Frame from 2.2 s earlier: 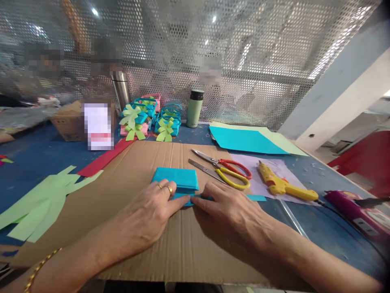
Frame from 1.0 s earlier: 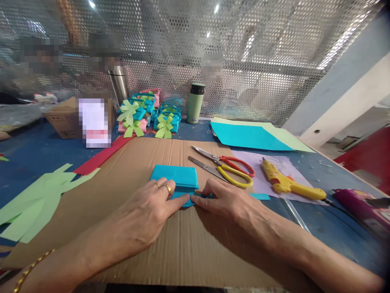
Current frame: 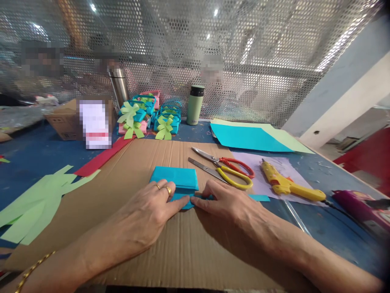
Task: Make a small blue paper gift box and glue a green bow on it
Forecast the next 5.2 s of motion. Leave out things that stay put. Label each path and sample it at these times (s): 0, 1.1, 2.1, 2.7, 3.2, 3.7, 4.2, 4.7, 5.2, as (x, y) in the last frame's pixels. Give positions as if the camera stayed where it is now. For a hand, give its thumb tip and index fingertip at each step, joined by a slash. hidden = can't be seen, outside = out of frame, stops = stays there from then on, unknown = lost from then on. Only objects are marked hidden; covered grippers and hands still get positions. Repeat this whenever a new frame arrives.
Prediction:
right hand: (202, 208)/(195, 211) (203, 208)/(197, 213) (208, 208)/(203, 215) (203, 206)/(197, 212) (203, 207)/(194, 210) stops

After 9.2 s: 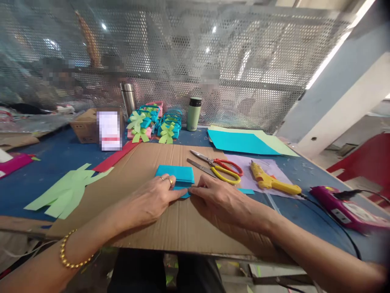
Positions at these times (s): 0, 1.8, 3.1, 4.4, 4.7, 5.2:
blue paper box with strap: (177, 177) (175, 177) (174, 174) (179, 194) (178, 194) (175, 197)
left hand: (170, 191)/(188, 193) (170, 192)/(187, 194) (183, 189)/(186, 192) (180, 175)/(182, 171) (181, 176)/(183, 174) (185, 181)/(180, 180)

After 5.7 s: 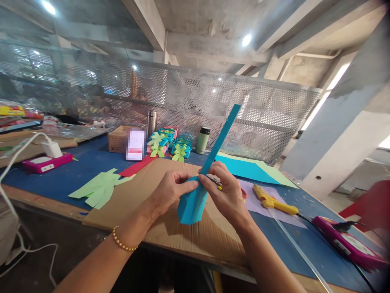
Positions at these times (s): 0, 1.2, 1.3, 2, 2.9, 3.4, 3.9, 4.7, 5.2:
blue paper box with strap: (193, 203) (186, 201) (186, 201) (186, 196) (199, 182) (194, 197) (189, 202) stops
left hand: (204, 183)/(201, 186) (193, 175)/(189, 181) (193, 174)/(189, 181) (193, 177)/(190, 177) (177, 157)/(177, 169) (201, 179)/(191, 182) (199, 186)/(189, 188) (200, 186)/(191, 189) (205, 185)/(198, 190)
right hand: (201, 175)/(202, 179) (198, 182)/(187, 178) (199, 182)/(188, 177) (202, 185)/(186, 177) (209, 172)/(208, 183) (204, 174)/(209, 190) (202, 179)/(207, 194) (201, 178)/(205, 195) (201, 177)/(205, 190)

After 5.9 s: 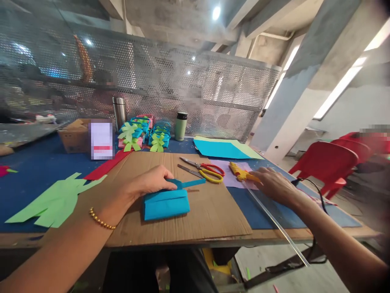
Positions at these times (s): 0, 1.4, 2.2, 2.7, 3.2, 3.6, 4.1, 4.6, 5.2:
yellow hot glue gun: hidden (245, 159) (209, 184) (206, 182) (207, 182) (207, 183) (206, 182) (204, 181) (207, 183)

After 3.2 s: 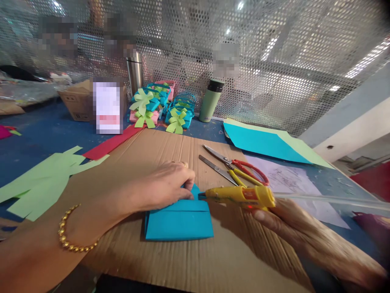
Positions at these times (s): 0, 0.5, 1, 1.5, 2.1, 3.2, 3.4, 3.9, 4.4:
yellow hot glue gun: (243, 197) (242, 197) (241, 196) (240, 197) (243, 198) (294, 187) (301, 190) stops
right hand: (253, 214)/(248, 212) (254, 215)/(249, 217) (253, 212)/(244, 210) (249, 211)/(239, 203) (250, 210)/(249, 216) (312, 201)/(297, 186) (283, 187)/(271, 187) (225, 191)/(222, 190) (216, 191)/(209, 193)

